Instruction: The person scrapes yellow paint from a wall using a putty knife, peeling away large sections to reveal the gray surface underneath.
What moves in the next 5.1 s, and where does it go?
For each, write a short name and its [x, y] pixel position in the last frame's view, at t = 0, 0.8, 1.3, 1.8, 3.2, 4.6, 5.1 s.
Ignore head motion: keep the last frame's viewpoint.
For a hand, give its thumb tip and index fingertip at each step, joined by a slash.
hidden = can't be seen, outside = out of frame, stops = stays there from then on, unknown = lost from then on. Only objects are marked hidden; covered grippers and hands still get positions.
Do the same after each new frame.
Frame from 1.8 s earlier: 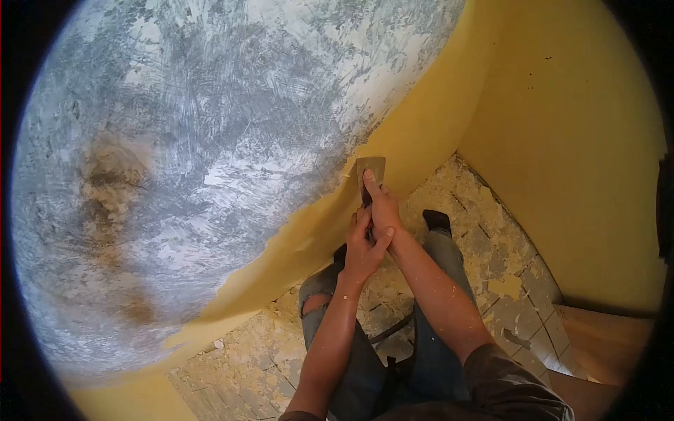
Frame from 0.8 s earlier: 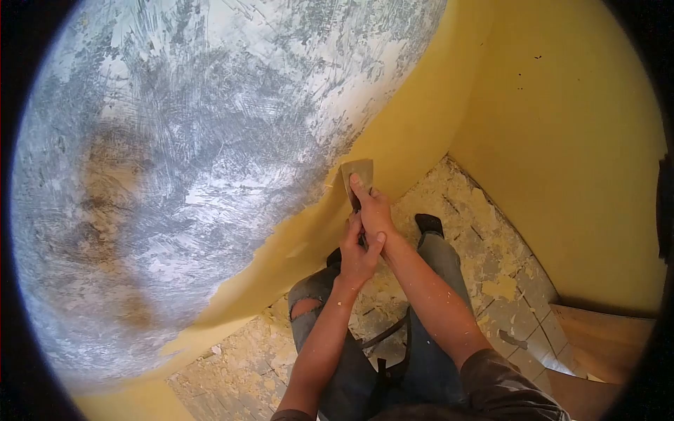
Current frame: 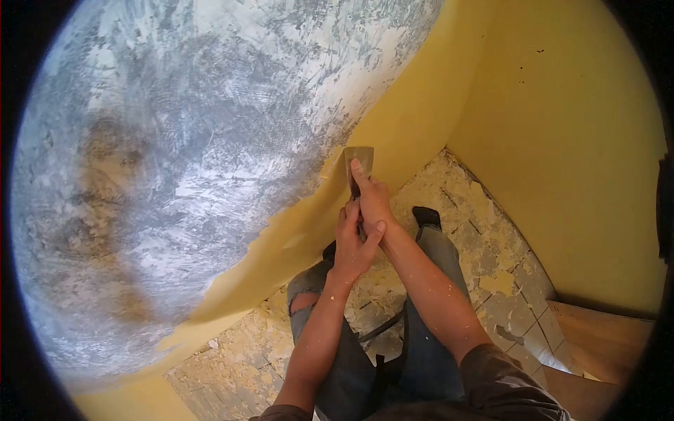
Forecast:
metal putty knife with black handle: [356, 175] [336, 193] [354, 153] [343, 181] [340, 185] [327, 214] [326, 210]
left hand: [382, 222]/[366, 197] [358, 235]/[346, 216] [376, 212]/[359, 185] [366, 232]/[351, 205] [366, 230]/[349, 206] [354, 252]/[337, 233] [349, 249]/[336, 236]
right hand: [355, 161]/[346, 179] [337, 174]/[323, 195] [358, 139]/[344, 162] [345, 162]/[332, 183] [338, 166]/[329, 184] [326, 197]/[314, 220] [326, 193]/[312, 213]

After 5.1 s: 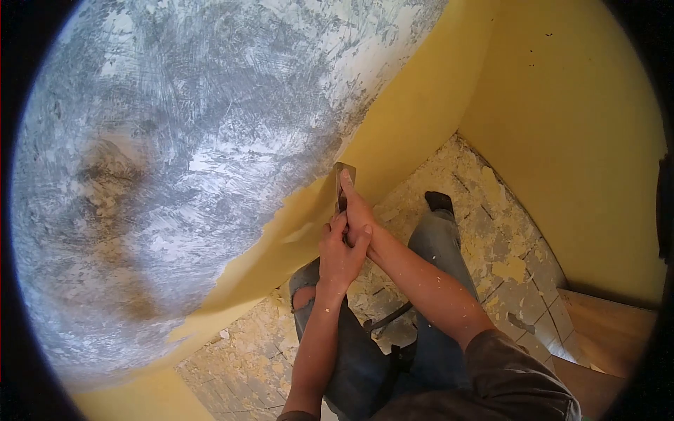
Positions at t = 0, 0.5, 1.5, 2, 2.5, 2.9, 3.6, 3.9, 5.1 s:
metal putty knife with black handle: [342, 191] [342, 188] [346, 189] [345, 185] [376, 142] [384, 152] [354, 183] [361, 174] [349, 187]
left hand: [366, 229]/[352, 216] [362, 223]/[351, 208] [374, 231]/[354, 212] [367, 226]/[354, 209] [388, 194]/[375, 172] [408, 197]/[391, 176] [378, 222]/[363, 207] [380, 211]/[368, 199] [375, 225]/[359, 206]
right hand: [342, 173]/[327, 194] [344, 168]/[329, 190] [345, 175]/[331, 197] [347, 168]/[331, 191] [384, 133]/[362, 149] [386, 142]/[375, 157] [351, 168]/[339, 190] [360, 155]/[347, 173] [346, 169]/[335, 189]

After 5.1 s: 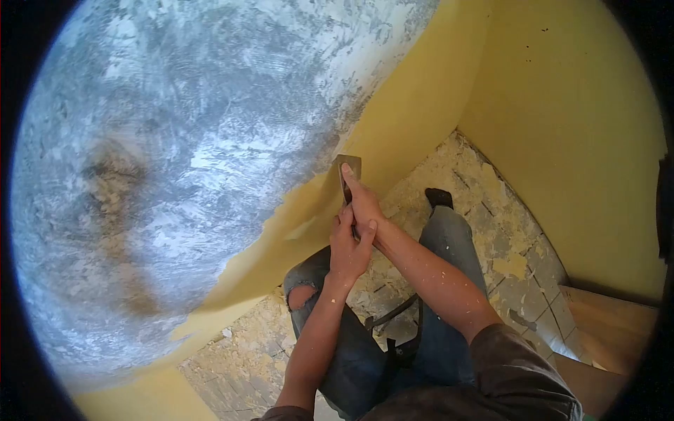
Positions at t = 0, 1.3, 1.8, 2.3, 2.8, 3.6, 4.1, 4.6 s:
metal putty knife with black handle: [348, 183] [355, 176] [356, 169] [362, 161] [384, 135] [362, 161] [354, 171] [361, 159]
left hand: [373, 221]/[357, 202] [382, 214]/[367, 196] [377, 209]/[366, 192] [383, 199]/[372, 183] [404, 183]/[390, 160] [383, 200]/[371, 185] [378, 215]/[363, 195] [382, 203]/[370, 186]
right hand: [344, 166]/[334, 186] [352, 162]/[339, 180] [354, 153]/[343, 172] [363, 141]/[351, 160] [385, 120]/[374, 140] [365, 142]/[348, 158] [355, 155]/[341, 174] [363, 141]/[347, 160]

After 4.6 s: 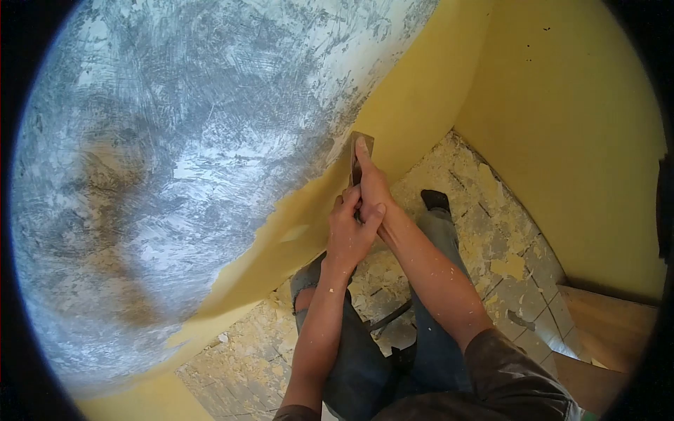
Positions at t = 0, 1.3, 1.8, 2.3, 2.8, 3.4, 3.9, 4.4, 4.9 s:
metal putty knife with black handle: [357, 163] [390, 113] [352, 167] [382, 128] [341, 185] [350, 172] [341, 184] [388, 135] [352, 176]
left hand: [380, 209]/[367, 192] [411, 173]/[396, 146] [382, 212]/[366, 192] [407, 179]/[389, 155] [364, 228]/[350, 212] [374, 212]/[359, 201] [362, 228]/[349, 214] [401, 186]/[386, 167] [379, 219]/[363, 201]
right hand: [358, 144]/[342, 164] [390, 91]/[375, 112] [348, 150]/[339, 165] [386, 107]/[370, 132] [342, 167]/[324, 192] [356, 154]/[333, 176] [348, 162]/[330, 185] [395, 119]/[368, 131] [356, 158]/[333, 179]

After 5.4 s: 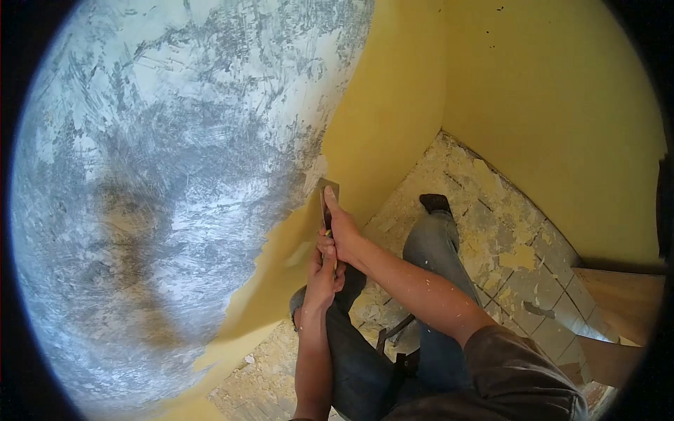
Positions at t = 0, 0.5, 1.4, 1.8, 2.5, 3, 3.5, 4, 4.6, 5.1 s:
metal putty knife with black handle: [327, 208] [334, 198] [358, 173] [329, 210] [328, 207] [331, 201] [353, 178] [334, 200] [329, 206] [331, 200]
left hand: [330, 246]/[328, 234] [335, 232]/[332, 222] [353, 215]/[347, 196] [327, 254]/[318, 238] [327, 250]/[318, 231] [328, 238]/[328, 225] [357, 222]/[353, 204] [336, 240]/[327, 222] [329, 245]/[320, 224] [332, 247]/[325, 233]
right hand: [330, 187]/[319, 219] [338, 174]/[325, 206] [365, 149]/[347, 174] [332, 185]/[319, 211] [333, 183]/[319, 211] [339, 176]/[322, 201] [354, 155]/[344, 183] [335, 174]/[326, 203] [331, 180]/[319, 207] [336, 173]/[320, 200]

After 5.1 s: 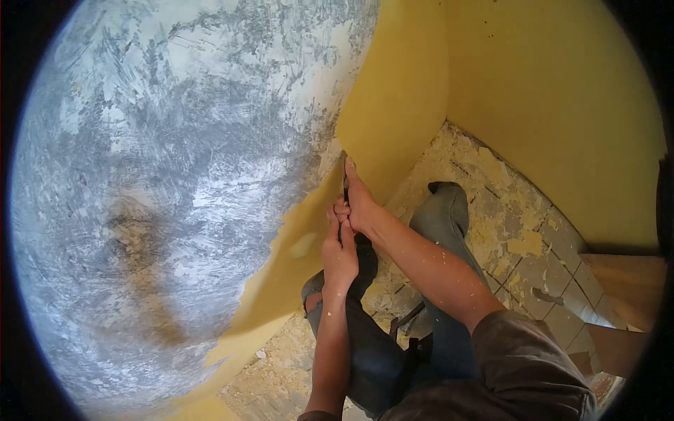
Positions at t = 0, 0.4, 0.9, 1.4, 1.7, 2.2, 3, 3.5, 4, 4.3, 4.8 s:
metal putty knife with black handle: [344, 183] [347, 181] [346, 180] [350, 178] [363, 151] [356, 163] [349, 178] [351, 167] [366, 145] [357, 171] [349, 187]
left hand: [347, 228]/[339, 215] [346, 226]/[337, 214] [343, 224]/[336, 210] [353, 214]/[348, 199] [357, 189]/[356, 180] [353, 205]/[350, 190] [351, 213]/[342, 198] [349, 205]/[342, 191] [363, 185]/[357, 173] [366, 208]/[353, 194] [353, 218]/[364, 227]
right hand: [349, 157]/[334, 184] [353, 154]/[337, 180] [348, 155]/[334, 182] [354, 149]/[338, 177] [372, 127]/[351, 147] [361, 139]/[345, 164] [353, 151]/[336, 177] [360, 146]/[342, 170] [374, 128]/[357, 150] [358, 147]/[356, 171] [347, 167]/[342, 192]

